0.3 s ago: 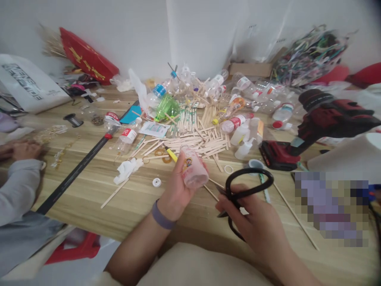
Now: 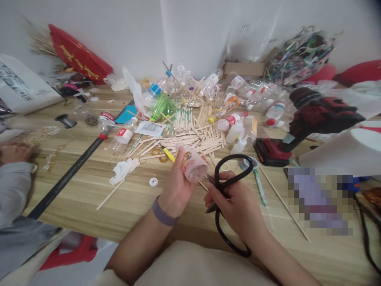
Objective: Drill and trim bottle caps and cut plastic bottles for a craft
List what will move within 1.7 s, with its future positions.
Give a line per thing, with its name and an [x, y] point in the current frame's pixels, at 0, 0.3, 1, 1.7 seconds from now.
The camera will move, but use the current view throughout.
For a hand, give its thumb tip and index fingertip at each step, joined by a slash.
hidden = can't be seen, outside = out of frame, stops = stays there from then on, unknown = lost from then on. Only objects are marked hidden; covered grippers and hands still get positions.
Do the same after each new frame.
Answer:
black scissors: [223, 199] [223, 197] [227, 199] [221, 184]
left hand: [181, 146]/[193, 151] [183, 147]/[199, 153] [191, 150]/[200, 155] [195, 147]/[197, 152]
right hand: [205, 181]/[210, 183] [203, 178]/[210, 184] [209, 178]/[209, 178] [211, 176]/[212, 178]

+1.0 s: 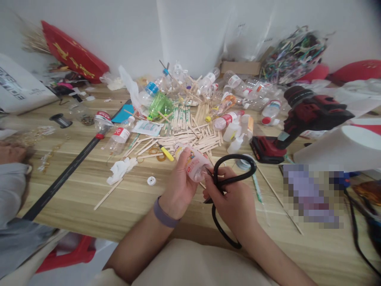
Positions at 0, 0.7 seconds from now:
black scissors: [223, 195] [217, 180]

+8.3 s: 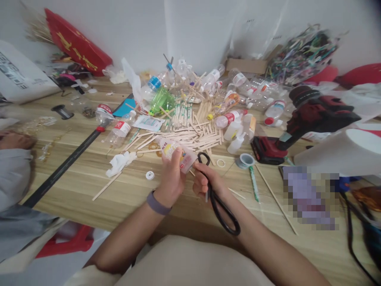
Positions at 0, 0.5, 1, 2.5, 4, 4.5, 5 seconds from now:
small pinkish plastic bottle: [179, 156] [178, 155] [180, 151] [180, 157] hidden [188, 159] [186, 157]
black scissors: [213, 192] [193, 176] [214, 188] [214, 181] [224, 188] [209, 176] [219, 183]
left hand: [182, 144]/[178, 148] [189, 150]/[183, 150] [182, 142]/[185, 144] [184, 146]/[179, 147] unknown
right hand: [194, 161]/[198, 181] [200, 166]/[200, 174] [196, 159]/[203, 177] [199, 169]/[200, 182] [207, 171]/[213, 183] [208, 174]/[217, 179] [204, 168]/[204, 181]

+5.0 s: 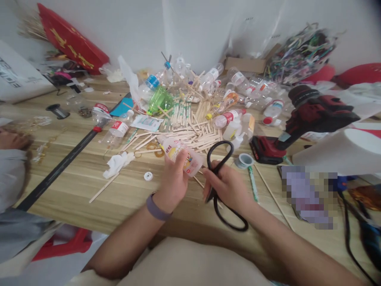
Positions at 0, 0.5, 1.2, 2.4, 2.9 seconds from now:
small pinkish plastic bottle: [185, 158] [183, 156] [181, 154] [180, 155] [170, 138]
black scissors: [218, 184] [220, 190] [216, 192] [216, 183] [250, 201]
right hand: [202, 169]/[203, 182] [202, 164]/[199, 181] [201, 163]/[194, 178] [198, 164]/[202, 177] [233, 170]/[232, 186]

